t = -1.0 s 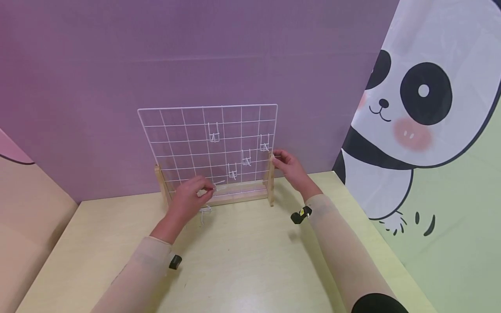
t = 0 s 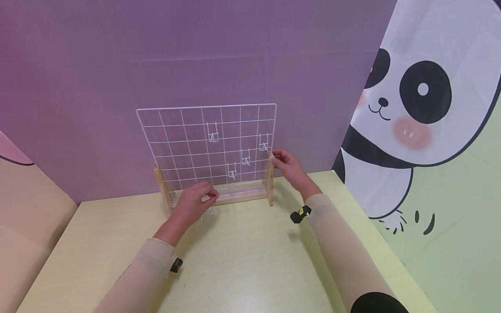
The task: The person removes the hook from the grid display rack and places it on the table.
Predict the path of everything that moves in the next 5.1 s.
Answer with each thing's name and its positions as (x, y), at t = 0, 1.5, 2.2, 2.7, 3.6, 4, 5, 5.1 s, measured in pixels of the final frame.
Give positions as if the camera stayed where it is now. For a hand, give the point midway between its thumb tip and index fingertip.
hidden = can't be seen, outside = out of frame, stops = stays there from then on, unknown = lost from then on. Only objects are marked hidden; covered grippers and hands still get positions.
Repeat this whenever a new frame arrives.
white wire hook: (220, 197) (221, 207) stops
left hand: (212, 196) (212, 206) (211, 208) (213, 211) (214, 215) (213, 214) (212, 206) (212, 204)

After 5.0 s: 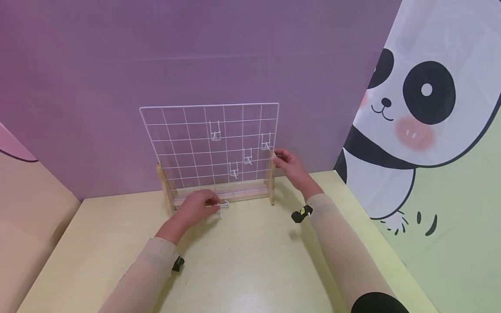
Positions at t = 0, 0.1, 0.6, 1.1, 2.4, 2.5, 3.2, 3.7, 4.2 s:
left hand: (214, 205) (213, 203) (211, 191) (206, 164) (209, 139) (210, 138) (209, 138) (207, 134) (206, 133)

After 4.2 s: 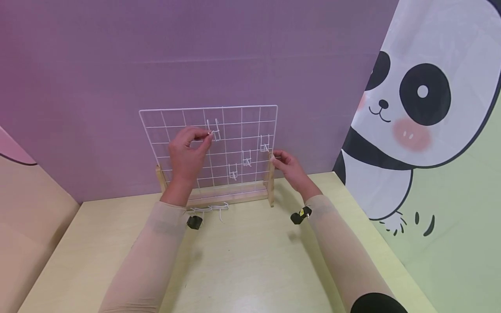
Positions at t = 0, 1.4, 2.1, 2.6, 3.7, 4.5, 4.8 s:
white wire hook: (214, 132) (210, 148) (209, 160) (210, 165) (213, 176) (219, 184) (221, 186)
left hand: (205, 135) (201, 152) (200, 164) (201, 168) (204, 179) (211, 190) (215, 191)

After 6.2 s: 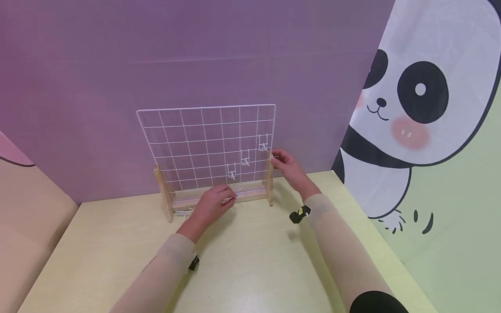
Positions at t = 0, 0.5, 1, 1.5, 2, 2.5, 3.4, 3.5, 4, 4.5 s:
left hand: (230, 198) (230, 200) (231, 203) (230, 205) (230, 208) (231, 212) (230, 209) (230, 207) (227, 185) (229, 180)

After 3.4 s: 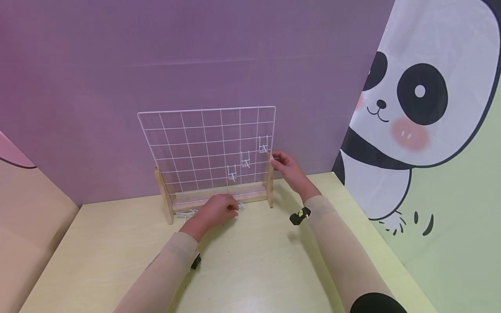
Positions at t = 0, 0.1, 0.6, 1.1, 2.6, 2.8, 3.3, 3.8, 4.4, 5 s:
white wire hook: (232, 175) (232, 175) (232, 175) (232, 175) (231, 171) (232, 170) (232, 167) (232, 169) (236, 177) (242, 181)
left hand: (231, 210) (231, 208) (227, 186) (229, 182) (228, 174) (227, 172) (227, 170) (226, 171) (230, 179) (235, 182)

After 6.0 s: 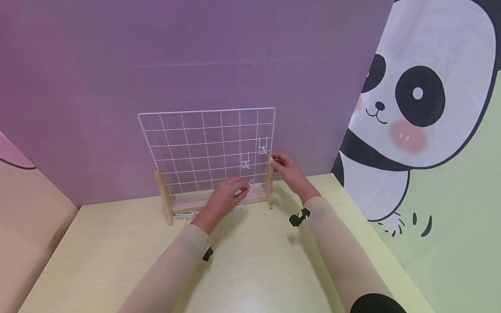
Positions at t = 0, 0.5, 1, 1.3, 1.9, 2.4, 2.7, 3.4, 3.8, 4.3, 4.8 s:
white wire hook: (250, 188) (254, 193) (254, 197) (254, 199) (254, 203) stops
left hand: (242, 189) (245, 193) (245, 197) (244, 199) (244, 202) (244, 204) (244, 205) (247, 210) (246, 212) (246, 210) (245, 204)

